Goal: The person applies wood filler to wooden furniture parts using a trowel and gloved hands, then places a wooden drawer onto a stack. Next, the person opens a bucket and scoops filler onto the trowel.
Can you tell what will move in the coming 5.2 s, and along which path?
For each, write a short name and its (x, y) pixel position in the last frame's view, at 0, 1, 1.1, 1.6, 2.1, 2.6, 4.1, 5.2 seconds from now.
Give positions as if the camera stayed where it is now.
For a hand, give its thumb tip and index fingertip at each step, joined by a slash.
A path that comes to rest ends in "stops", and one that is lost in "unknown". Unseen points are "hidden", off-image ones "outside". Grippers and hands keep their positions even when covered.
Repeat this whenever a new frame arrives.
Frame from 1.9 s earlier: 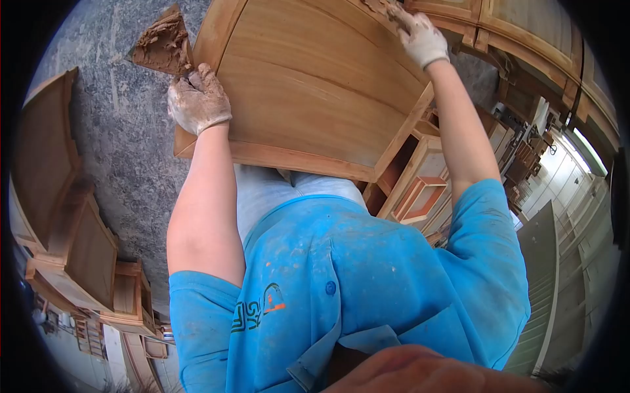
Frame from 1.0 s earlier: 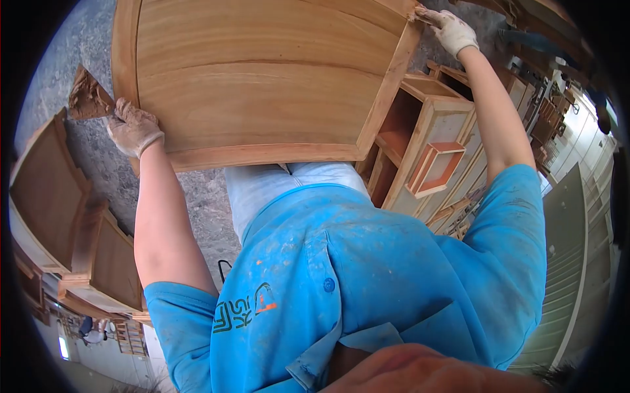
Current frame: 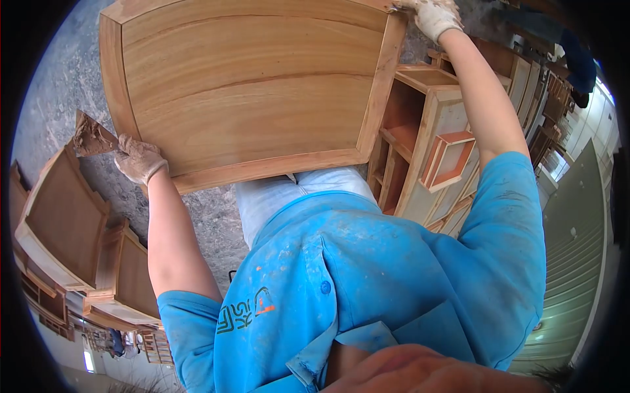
wide triangular trowel loaded with brown filler: (94, 139) (103, 123) (89, 160) (75, 194) (59, 264) (61, 248) (100, 172) (106, 169)
small narrow putty scraper: (400, 6) (181, 151) (138, 180) (66, 205) (54, 212) (62, 210) (140, 4) (149, 64)
left hand: (122, 138)/(130, 139) (133, 153)/(123, 147) (120, 193)/(112, 178) (116, 235)/(106, 213) (99, 272)/(80, 263) (107, 265)/(91, 246) (120, 193)/(123, 190) (127, 186)/(128, 183)
right hand: (418, 12)/(409, 10) (195, 171)/(174, 148) (156, 196)/(137, 175) (80, 221)/(70, 198) (62, 224)/(57, 202) (62, 221)/(55, 197) (141, 13)/(141, 4) (159, 75)/(147, 66)

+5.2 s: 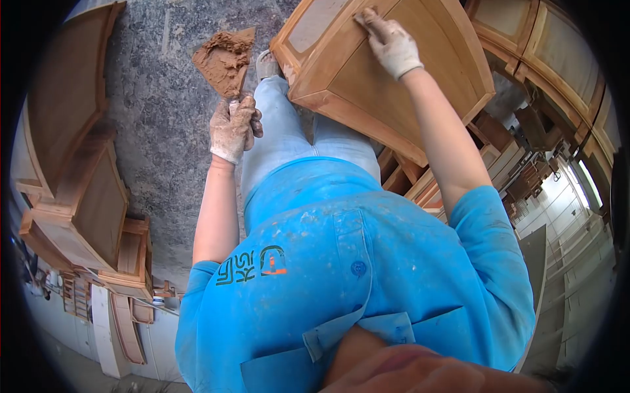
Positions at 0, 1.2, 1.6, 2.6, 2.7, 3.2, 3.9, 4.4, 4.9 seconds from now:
wide triangular trowel loaded with brown filler: (226, 64) (212, 83) (236, 78) (265, 75) (270, 78) (304, 102) (309, 96) (334, 84) (328, 82)
small narrow putty scraper: (368, 23) (303, 86) (298, 98) (364, 121) (380, 130) (431, 163) (407, 180) (390, 226) (382, 233)
left hand: (249, 103)/(247, 100) (235, 115)/(232, 111) (244, 117)/(241, 115) (269, 116)/(266, 111) (270, 121)/(266, 116) (291, 155)/(288, 151) (288, 141)/(280, 138) (321, 122)/(307, 121) (307, 133)/(292, 117)
right hand: (370, 40)/(364, 21) (307, 98)/(307, 88) (306, 105)/(303, 95) (362, 127)/(361, 127) (382, 137)/(379, 134) (423, 168)/(430, 159) (406, 186)/(411, 178) (382, 228)/(380, 223) (374, 239)/(383, 229)

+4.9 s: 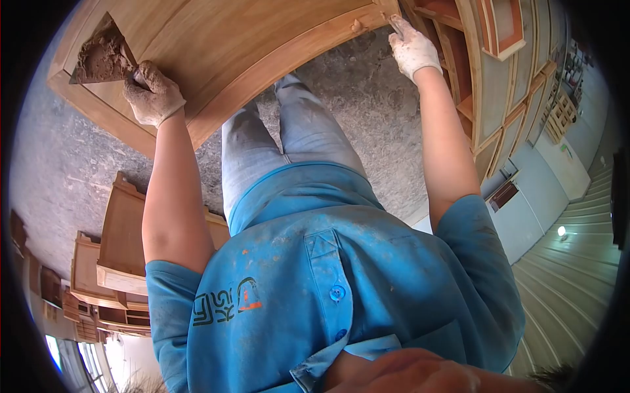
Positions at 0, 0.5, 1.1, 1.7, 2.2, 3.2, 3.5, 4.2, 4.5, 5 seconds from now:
small narrow putty scraper: (394, 24) (403, 14) (338, 40) (397, 7) (405, 14) (376, 60) (363, 66) (310, 66) (296, 44) (288, 33)
left hand: (144, 67)/(148, 72) (145, 65)/(152, 72) (146, 63)/(151, 71) (143, 68)/(152, 70) (149, 65)/(163, 63) (144, 63)/(158, 63) (138, 69)/(153, 67) (128, 71)/(136, 68) (134, 68)/(136, 61) (103, 93)/(109, 81)
right hand: (394, 37)/(393, 20) (395, 21)/(396, 12) (341, 54)/(342, 43) (405, 20)/(391, 11) (420, 19)/(407, 9) (379, 73)/(378, 56) (366, 81)/(365, 65) (312, 72)/(310, 63) (295, 51)/(291, 44) (287, 40)/(284, 38)

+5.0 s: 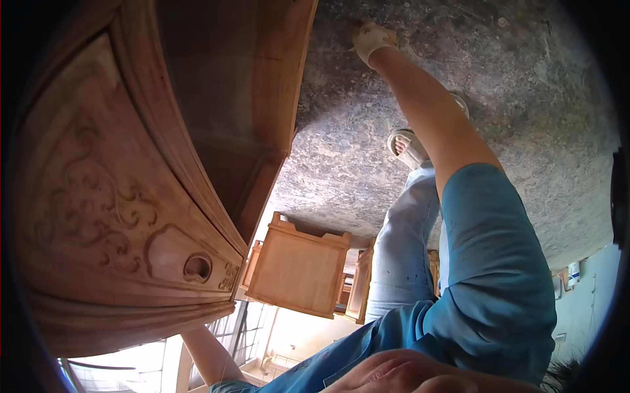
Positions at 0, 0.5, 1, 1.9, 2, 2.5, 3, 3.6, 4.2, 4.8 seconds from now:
small narrow putty scraper: (358, 28) (356, 27) (322, 16) hidden hidden hidden (298, 13) outside (376, 77) hidden
right hand: (365, 40)/(362, 36) (359, 34)/(354, 29) (333, 29)/(318, 14) (307, 25)/(302, 1) (315, 26)/(314, 4) (312, 20)/(307, 12) (315, 17)/(306, 10) (322, 5)/(319, 4) (363, 75)/(361, 61) (292, 14)/(311, 3)

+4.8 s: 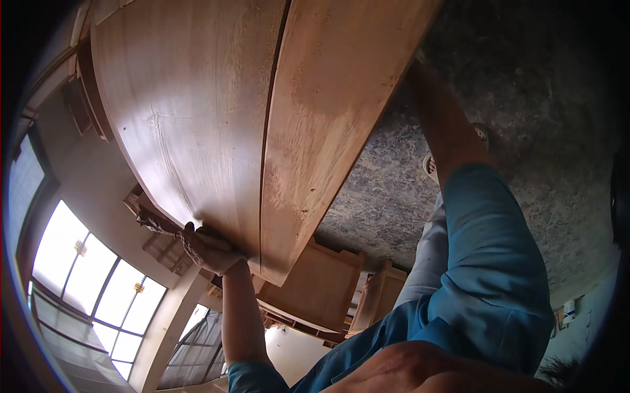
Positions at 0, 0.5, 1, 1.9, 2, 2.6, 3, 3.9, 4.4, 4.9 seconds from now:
wide triangular trowel loaded with brown filler: (157, 223) (159, 224) (157, 223) outside outside outside outside outside outside outside
left hand: (187, 236)/(193, 221) (185, 236)/(192, 221) (184, 236)/(191, 222) outside outside outside outside outside outside outside
right hand: (395, 44)/(405, 40) (397, 46)/(405, 44) (397, 52)/(399, 46) outside unknown

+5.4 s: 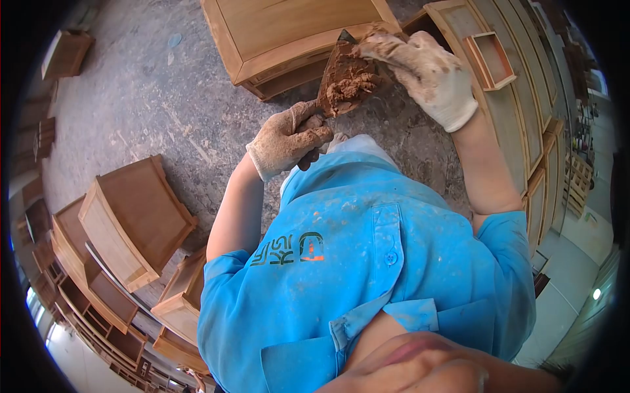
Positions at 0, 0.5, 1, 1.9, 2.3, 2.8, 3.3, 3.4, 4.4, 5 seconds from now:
wide triangular trowel loaded with brown filler: (346, 79) (332, 50) outside outside outside outside outside outside outside outside
small narrow putty scraper: (379, 51) (409, 21) outside outside outside outside outside outside outside outside
left hand: (332, 132)/(332, 121) (325, 99)/(324, 94) (328, 15)/(325, 20) outside outside (283, 1)/(269, 1) (278, 1)/(266, 2) (276, 3)/(264, 4) (273, 4)/(261, 3) (262, 4)/(252, 4)
right hand: (405, 62)/(390, 42) (412, 32)/(406, 20) outside outside outside outside outside outside outside outside

